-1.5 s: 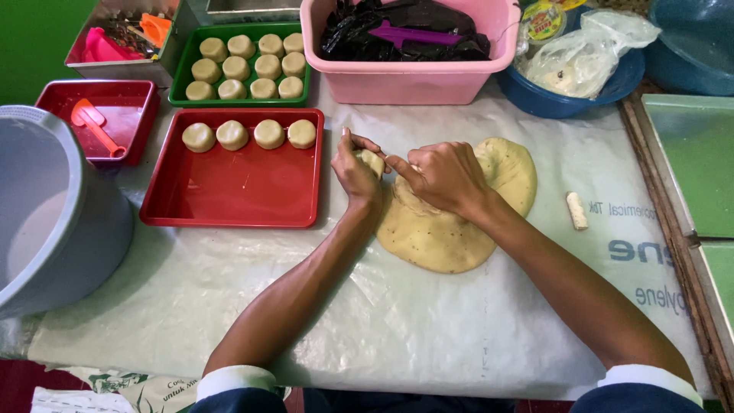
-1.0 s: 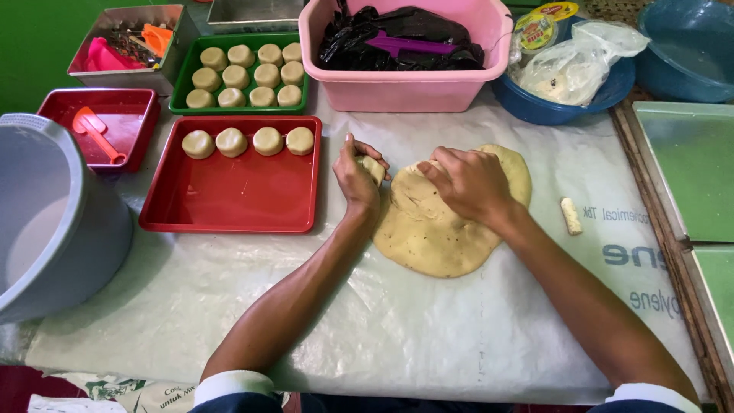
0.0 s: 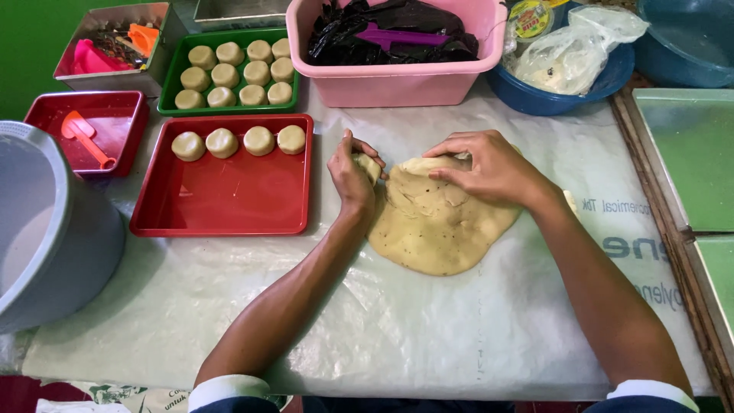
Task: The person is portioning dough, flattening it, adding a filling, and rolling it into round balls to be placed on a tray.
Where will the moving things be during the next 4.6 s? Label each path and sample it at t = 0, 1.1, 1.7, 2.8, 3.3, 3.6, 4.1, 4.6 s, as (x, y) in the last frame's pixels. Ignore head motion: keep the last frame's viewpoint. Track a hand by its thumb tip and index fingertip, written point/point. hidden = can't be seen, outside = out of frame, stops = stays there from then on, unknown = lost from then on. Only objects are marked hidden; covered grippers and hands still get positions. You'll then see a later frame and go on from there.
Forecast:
small dough ball: (367, 168) (389, 173) (452, 177) (401, 166) (406, 183) (410, 187) stops
left hand: (343, 132)/(371, 152) (372, 132)/(391, 145) (379, 127)/(438, 136) (422, 140)/(431, 151) (413, 149)/(422, 181) (415, 153)/(429, 186) (423, 159)/(431, 185) (421, 157)/(429, 183)
right hand: (433, 175)/(428, 162) (439, 158)/(432, 139) (432, 163)/(430, 170) (413, 176)/(408, 139) (442, 172)/(438, 160) (441, 170)/(434, 150) (441, 175)/(438, 164) (455, 164)/(448, 153)

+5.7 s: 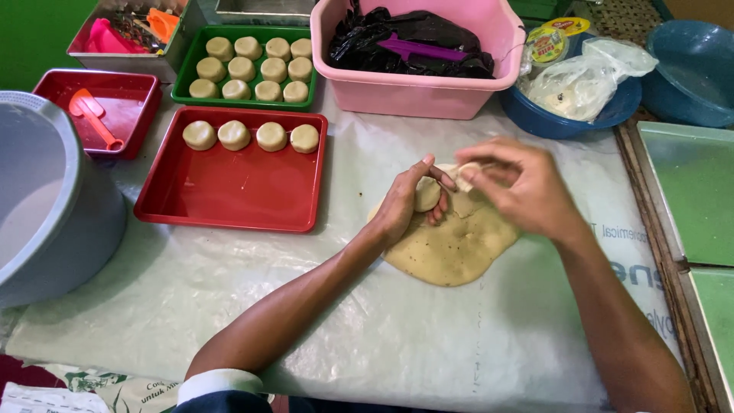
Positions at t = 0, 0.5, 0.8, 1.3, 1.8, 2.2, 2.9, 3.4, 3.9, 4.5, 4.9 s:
small dough ball: (425, 194) (428, 196) (427, 190) (431, 188) (432, 191) (431, 191) (431, 188) (433, 199) (436, 199) (441, 198) (442, 200)
left hand: (428, 158)/(452, 184) (451, 175)/(455, 183) (448, 174)/(458, 173) (459, 191)/(461, 171) (458, 185)/(465, 188) (456, 170)/(444, 211) (457, 180)/(435, 218) (459, 200)/(447, 226) (451, 202)/(441, 218) (464, 203)/(451, 227) (467, 196)/(451, 224)
right hand: (464, 175)/(458, 156) (432, 198)/(438, 160) (443, 194)/(445, 150) (462, 162)/(466, 139) (474, 150)/(476, 136) (471, 154)/(470, 145) (468, 158)/(467, 150) (447, 190)/(446, 180) (443, 204)/(447, 196) (456, 192)/(450, 181) (478, 164)/(477, 152)

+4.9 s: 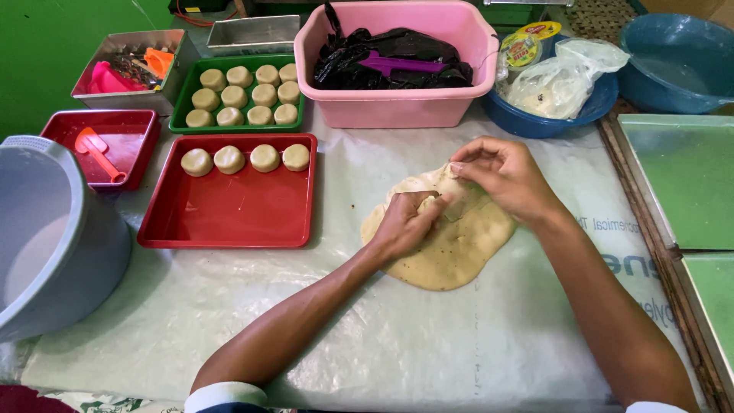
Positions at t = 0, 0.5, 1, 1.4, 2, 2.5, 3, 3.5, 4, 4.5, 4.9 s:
small dough ball: (424, 206) (422, 214) (422, 210) (424, 208) (423, 211) (422, 211) (423, 206) (424, 202) (425, 197) (450, 198) (470, 199)
left hand: (448, 201)/(435, 229) (438, 194)/(440, 225) (440, 196)/(438, 225) (442, 199)/(436, 227) (443, 200)/(437, 226) (443, 200)/(434, 224) (440, 196)/(437, 228) (437, 190)/(437, 226) (401, 158)/(441, 175) (421, 162)/(460, 186) (406, 165)/(438, 176)
right hand: (456, 170)/(454, 159) (455, 181)/(449, 171) (450, 187)/(444, 180) (451, 187)/(447, 188) (448, 184)/(445, 172) (443, 187)/(444, 189) (438, 195)/(438, 180) (428, 189)/(433, 181) (415, 207)/(413, 166) (455, 161)/(441, 190) (450, 163)/(455, 212)

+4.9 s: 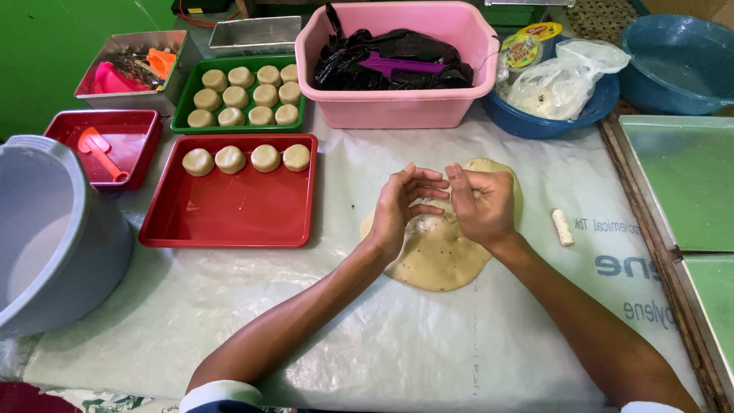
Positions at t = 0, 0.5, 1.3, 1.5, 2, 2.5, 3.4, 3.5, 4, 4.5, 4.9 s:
small dough ball: (473, 200) (458, 200) (410, 201) (408, 206) (410, 197) (427, 193) (441, 218) (456, 213) (446, 213) (439, 204) (434, 197)
left hand: (409, 166)/(441, 176) (415, 169)/(440, 170) (418, 166)/(432, 196) (421, 174)/(420, 214) (406, 172)/(429, 184) (427, 171)/(440, 172) (412, 170)/(449, 147) (421, 192)/(452, 148) (451, 229)/(430, 139) (404, 197)/(399, 122) (488, 210)/(464, 175)
right hand: (453, 163)/(458, 213) (469, 163)/(454, 190) (420, 191)/(417, 154) (429, 172)/(415, 175) (433, 168)/(427, 177) (435, 171)/(429, 160) (434, 222)/(428, 157) (481, 172)/(472, 118) (462, 178)/(461, 111) (428, 196)/(403, 169) (527, 155)/(491, 129)

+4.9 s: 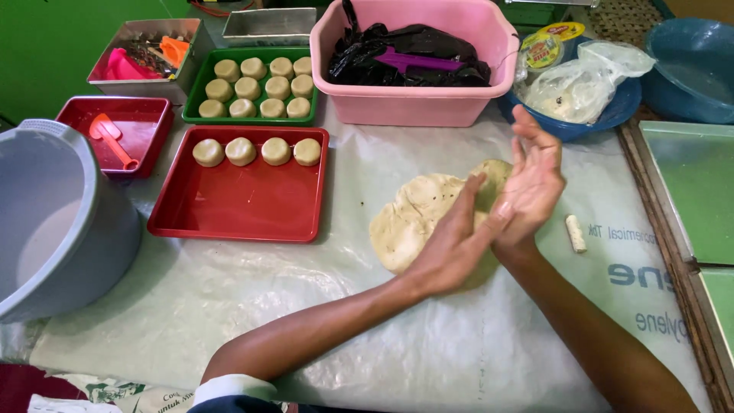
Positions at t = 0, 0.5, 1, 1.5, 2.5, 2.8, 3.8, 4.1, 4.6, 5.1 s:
small dough ball: (452, 195) (446, 187) (418, 199) (437, 205) (476, 218) (477, 219) (479, 223) (482, 225) (485, 228) (467, 212)
left hand: (508, 211)/(483, 174) (471, 186)/(452, 129) (399, 143)/(398, 101) (445, 190)/(424, 103) (504, 249)/(454, 163) (447, 186)/(426, 113) (503, 258)/(463, 172) (451, 214)/(433, 129) (518, 293)/(487, 176) (478, 214)/(451, 163)
right hand: (553, 156)/(516, 128) (485, 163)/(453, 143) (430, 210)/(421, 160) (434, 203)/(406, 182) (535, 151)/(498, 101) (448, 200)/(432, 160) (525, 171)/(497, 108) (456, 223)/(445, 164) (509, 163)/(481, 125) (498, 171)/(484, 108)

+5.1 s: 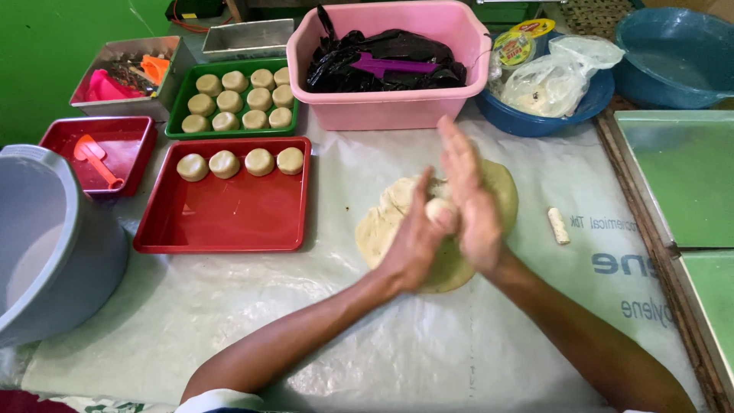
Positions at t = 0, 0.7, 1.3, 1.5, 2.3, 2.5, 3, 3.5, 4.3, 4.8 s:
small dough ball: (442, 213) (464, 216) (460, 206) (453, 196) (428, 185) (421, 187) (429, 190) (424, 202) (429, 193) (434, 208)
left hand: (451, 214)/(427, 166) (494, 258)/(452, 162) (478, 219)/(448, 157) (478, 211)/(452, 157) (425, 172)/(411, 157) (426, 176)/(405, 150) (442, 198)/(419, 150) (441, 197)/(419, 153) (435, 201)/(416, 151) (441, 204)/(426, 159)
right hand: (464, 172)/(451, 111) (507, 152)/(465, 106) (528, 149)/(466, 108) (519, 146)/(481, 99) (411, 201)/(421, 166) (409, 209)/(412, 163) (419, 209)/(424, 166) (409, 214)/(417, 177) (418, 213)/(414, 175) (413, 228)/(406, 187)

